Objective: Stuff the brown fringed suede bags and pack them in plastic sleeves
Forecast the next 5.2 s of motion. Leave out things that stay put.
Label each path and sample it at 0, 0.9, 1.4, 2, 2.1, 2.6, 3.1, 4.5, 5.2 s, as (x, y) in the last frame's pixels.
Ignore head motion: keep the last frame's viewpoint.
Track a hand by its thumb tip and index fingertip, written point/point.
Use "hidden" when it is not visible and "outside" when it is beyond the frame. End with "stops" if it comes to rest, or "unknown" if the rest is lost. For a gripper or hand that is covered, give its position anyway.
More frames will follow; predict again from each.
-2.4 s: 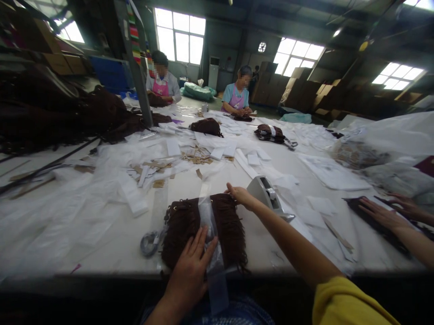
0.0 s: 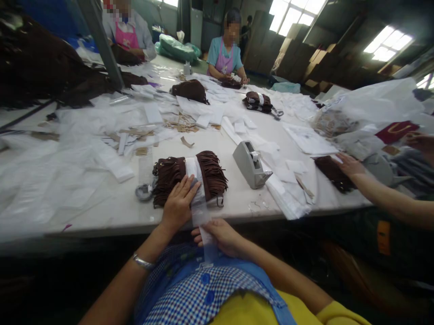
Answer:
white wrapping paper strip: (199, 208) (207, 224) (208, 229) (208, 234) (209, 231) (200, 200) (195, 187) (199, 182) (198, 181)
left hand: (189, 199)/(201, 182) (206, 209)/(204, 187) (198, 213)/(203, 203) (194, 216)/(202, 207) (194, 217)/(201, 208) (188, 216)/(196, 200) (195, 206)/(192, 191) (199, 195)/(203, 180) (200, 196)/(203, 181)
right hand: (201, 222)/(196, 229) (207, 247)/(198, 254) (214, 257)/(210, 254) (229, 261)/(211, 262) (225, 255)/(212, 259) (211, 199)/(200, 200) (196, 167)/(195, 168) (268, 163)/(267, 164) (275, 179)/(272, 180)

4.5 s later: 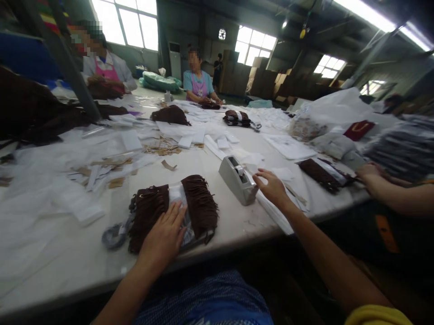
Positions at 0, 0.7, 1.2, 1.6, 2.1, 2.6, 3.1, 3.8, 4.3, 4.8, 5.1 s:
left hand: (184, 225)/(187, 206) (185, 226)/(187, 207) (185, 226)/(188, 207) (182, 226)/(187, 207) (181, 225)/(188, 207) (182, 225)/(188, 207) (161, 247)/(162, 232) (127, 219)/(139, 220) unknown
right hand: (254, 176)/(253, 176) (263, 192)/(261, 193) (255, 200)/(251, 201) (185, 198)/(187, 197) (174, 193)/(171, 185) (177, 187)/(169, 184) (223, 198)/(217, 197) (198, 226)/(191, 223) stops

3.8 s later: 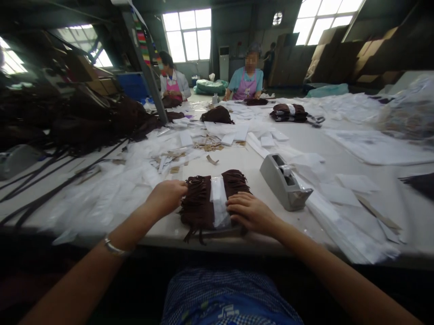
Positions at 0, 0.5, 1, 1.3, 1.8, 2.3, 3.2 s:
right hand: (233, 216)/(227, 211) (233, 217)/(225, 211) (233, 218)/(225, 210) (233, 216)/(225, 209) (233, 217)/(225, 209) (234, 217)/(226, 210) (244, 188)/(243, 186)

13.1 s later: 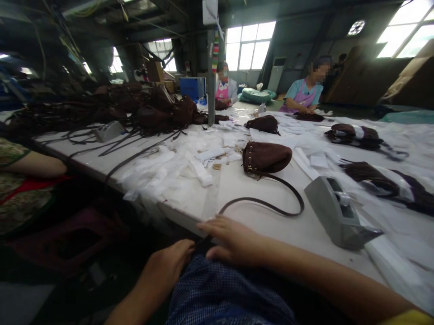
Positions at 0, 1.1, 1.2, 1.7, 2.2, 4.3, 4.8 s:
brown suede bucket bag with long strap: (267, 158) (272, 154) (272, 154) (273, 155) (273, 155) (276, 164) (279, 172)
small translucent wrapping scrap: hidden (222, 158) (222, 152) (207, 140) hidden hidden hidden
left hand: (183, 253)/(190, 253) (221, 158)/(216, 159) (221, 152)/(217, 152) (206, 132)/(203, 130) (234, 168)/(233, 167) unknown
right hand: (215, 245)/(205, 226) (237, 190)/(229, 199) (239, 188)/(230, 198) (245, 183)/(235, 192) (245, 183)/(236, 191) (236, 190)/(226, 193) (186, 244)/(176, 250)

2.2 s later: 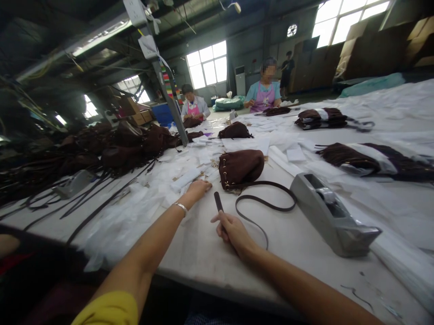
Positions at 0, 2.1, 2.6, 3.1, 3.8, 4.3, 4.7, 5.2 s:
brown suede bucket bag with long strap: (241, 168) (236, 186) (222, 213) (205, 235) (226, 192) (224, 193) (224, 194) (225, 198)
right hand: (218, 210)/(212, 222) (199, 232)/(195, 234) outside outside outside outside outside outside

